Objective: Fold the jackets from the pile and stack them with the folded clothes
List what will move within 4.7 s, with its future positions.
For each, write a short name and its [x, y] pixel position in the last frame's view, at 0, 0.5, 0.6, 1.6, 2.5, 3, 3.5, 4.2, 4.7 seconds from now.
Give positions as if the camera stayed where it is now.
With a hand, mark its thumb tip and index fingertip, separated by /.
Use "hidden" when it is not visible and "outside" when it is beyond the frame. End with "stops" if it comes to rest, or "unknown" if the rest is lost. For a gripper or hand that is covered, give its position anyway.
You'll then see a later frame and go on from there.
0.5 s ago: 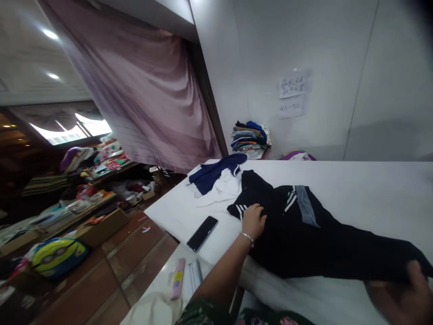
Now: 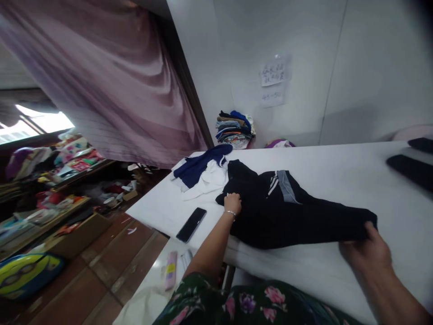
black jacket with white stripes: [279, 214] [284, 226] [283, 227] [295, 225] [331, 172] [318, 192] [304, 212] [293, 218] [294, 215]
left hand: [240, 201]/[240, 201] [244, 226]/[248, 225] [246, 225]/[246, 229] [267, 173]/[269, 172] unknown

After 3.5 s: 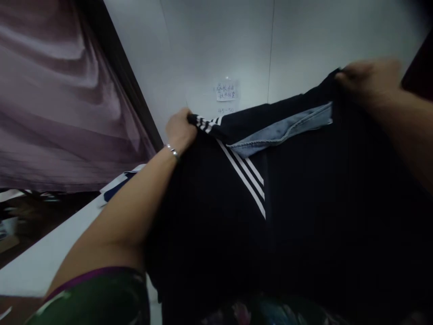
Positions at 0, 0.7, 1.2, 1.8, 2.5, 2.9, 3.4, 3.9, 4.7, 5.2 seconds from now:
black jacket with white stripes: [267, 217] [254, 220] [255, 217] [256, 220] [253, 215] stops
left hand: [193, 121]/[192, 117] [220, 208]/[219, 201] [208, 217]/[205, 209] [227, 201]/[222, 195] stops
right hand: [332, 78]/[333, 87] [288, 203]/[285, 199] [329, 195]/[324, 187] [284, 195]/[281, 193] unknown

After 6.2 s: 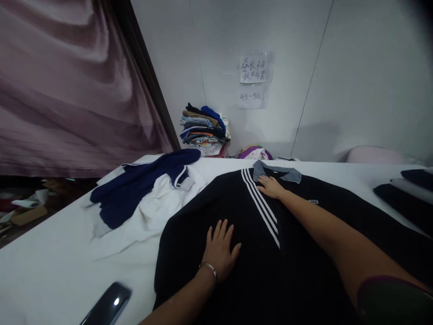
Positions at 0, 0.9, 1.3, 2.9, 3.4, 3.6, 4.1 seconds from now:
black jacket with white stripes: [281, 255] [279, 269] [279, 269] [285, 271] [277, 266] [273, 257] [277, 267]
left hand: [238, 244]/[232, 226] [238, 240]/[232, 224] [239, 239]/[233, 222] outside outside outside outside
right hand: [257, 186]/[256, 180] [284, 216]/[285, 206] [348, 307]/[336, 273] unknown

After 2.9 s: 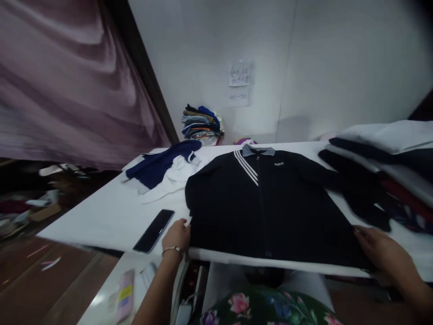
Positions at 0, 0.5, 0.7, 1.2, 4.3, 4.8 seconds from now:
black jacket with white stripes: [261, 200] [258, 201] [257, 201] [258, 202] [251, 199] [247, 195]
left hand: [190, 224]/[189, 223] [236, 239]/[237, 225] [235, 239]/[237, 225] [241, 233]/[244, 225] unknown

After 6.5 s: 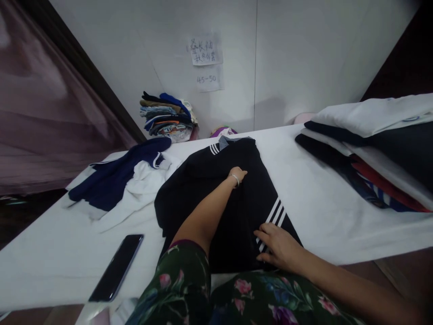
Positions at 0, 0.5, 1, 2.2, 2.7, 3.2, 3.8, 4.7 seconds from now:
left hand: [247, 172]/[244, 176] [242, 172]/[240, 170] [251, 180]/[248, 174] [297, 257]/[302, 234] unknown
right hand: [258, 257]/[253, 235] [258, 240]/[259, 247] unknown

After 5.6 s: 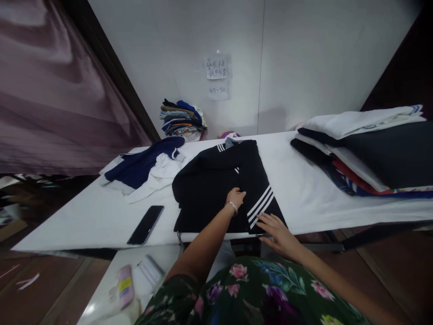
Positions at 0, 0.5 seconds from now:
left hand: [245, 192]/[240, 188] [245, 177]/[244, 179]
right hand: [261, 238]/[254, 225] [255, 227]/[251, 229]

